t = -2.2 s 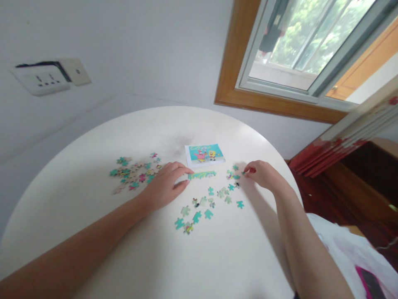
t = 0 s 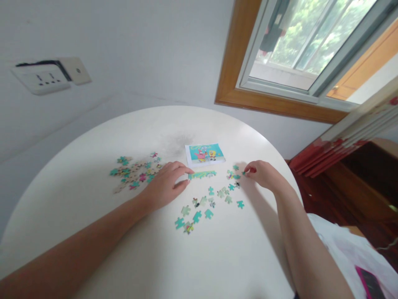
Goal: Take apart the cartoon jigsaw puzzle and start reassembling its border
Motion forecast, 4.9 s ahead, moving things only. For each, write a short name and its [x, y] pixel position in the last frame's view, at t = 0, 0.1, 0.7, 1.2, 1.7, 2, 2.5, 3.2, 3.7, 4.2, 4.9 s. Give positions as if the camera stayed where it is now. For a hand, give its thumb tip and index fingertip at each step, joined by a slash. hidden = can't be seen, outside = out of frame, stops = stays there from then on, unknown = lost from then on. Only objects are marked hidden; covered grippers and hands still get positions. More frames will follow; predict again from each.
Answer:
teal and green puzzle edge piece: [229, 175] [229, 175] [229, 175] [229, 175] [229, 175] [229, 175] [229, 175] [229, 175] [229, 175] [229, 175] [216, 173]
right hand: [249, 175]/[245, 174] [249, 175]/[245, 174] [250, 174]/[245, 173] [249, 174]/[246, 173] [249, 174]/[246, 174] [249, 175]/[246, 174] [249, 174]/[246, 174] [249, 175]/[246, 174] [249, 175]/[246, 174] [248, 174]/[245, 174] [221, 175]/[216, 174]

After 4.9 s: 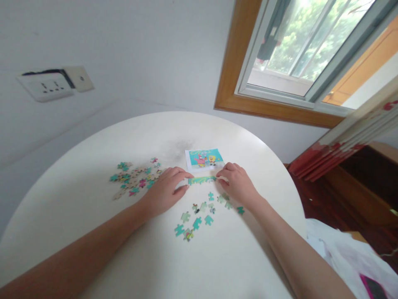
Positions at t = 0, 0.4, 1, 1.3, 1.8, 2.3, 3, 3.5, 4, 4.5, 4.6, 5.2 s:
right hand: [221, 180]/[216, 179] [220, 179]/[216, 180] [218, 178]/[215, 180] [218, 179]/[213, 180] [207, 205]/[200, 208] [222, 191]/[212, 188] [246, 179]/[237, 178] [249, 189]/[240, 189] [247, 189]/[240, 188] [238, 183]/[231, 184] [239, 183]/[233, 184] [252, 177]/[245, 177]

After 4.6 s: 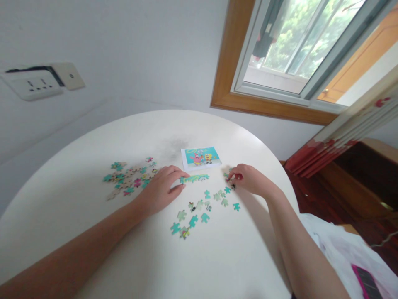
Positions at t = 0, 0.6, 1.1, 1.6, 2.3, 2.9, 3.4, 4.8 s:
right hand: [235, 181]/[229, 182] [248, 174]/[242, 174] [249, 174]/[244, 175] [247, 176]/[245, 175] [246, 175]/[247, 176] [224, 193]/[214, 196] [216, 208]/[207, 209] [192, 236]/[188, 236]

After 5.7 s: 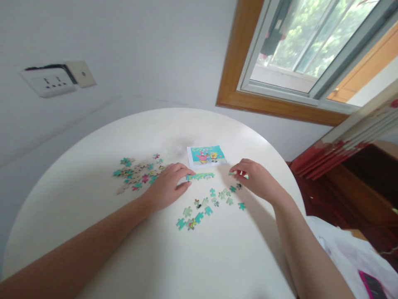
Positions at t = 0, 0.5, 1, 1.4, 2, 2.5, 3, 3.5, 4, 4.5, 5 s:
teal puzzle piece: [213, 193] [213, 193] [213, 193] [213, 193] [213, 193] [213, 193] [213, 191] [219, 181] [222, 180] [225, 176] [223, 175]
right hand: [237, 175]/[230, 176] [240, 177]/[235, 178] [227, 203]/[215, 203] [223, 206]/[215, 205] [221, 207]/[218, 203] [234, 183]/[227, 186] [218, 193]/[215, 190] [224, 182]/[222, 181] [229, 179]/[225, 178] [230, 178]/[227, 175] [227, 178]/[223, 175]

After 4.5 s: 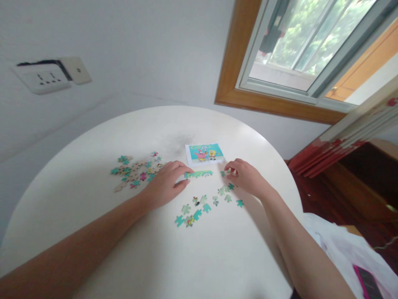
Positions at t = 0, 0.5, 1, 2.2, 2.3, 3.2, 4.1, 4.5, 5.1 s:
right hand: [228, 175]/[225, 173] [226, 176]/[221, 173] [220, 176]/[216, 172] [254, 165]/[250, 166] [257, 169]/[253, 170] [239, 186]/[230, 190] [216, 203]/[208, 204] [216, 201]/[205, 207] [206, 211]/[200, 215]

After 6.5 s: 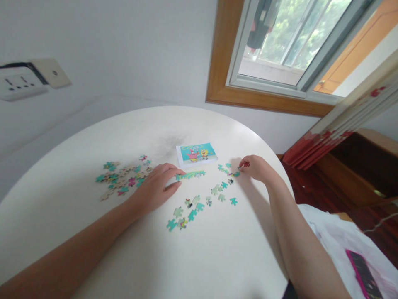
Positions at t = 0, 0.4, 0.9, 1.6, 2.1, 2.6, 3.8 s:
teal puzzle piece: [221, 167] [221, 167] [221, 167] [219, 170] [206, 172] stops
right hand: [243, 169]/[240, 168] [241, 168]/[240, 168] [231, 170]/[227, 170] [226, 173]/[219, 169] [210, 169]/[208, 170] [207, 170]/[206, 170] [225, 158]/[220, 158]

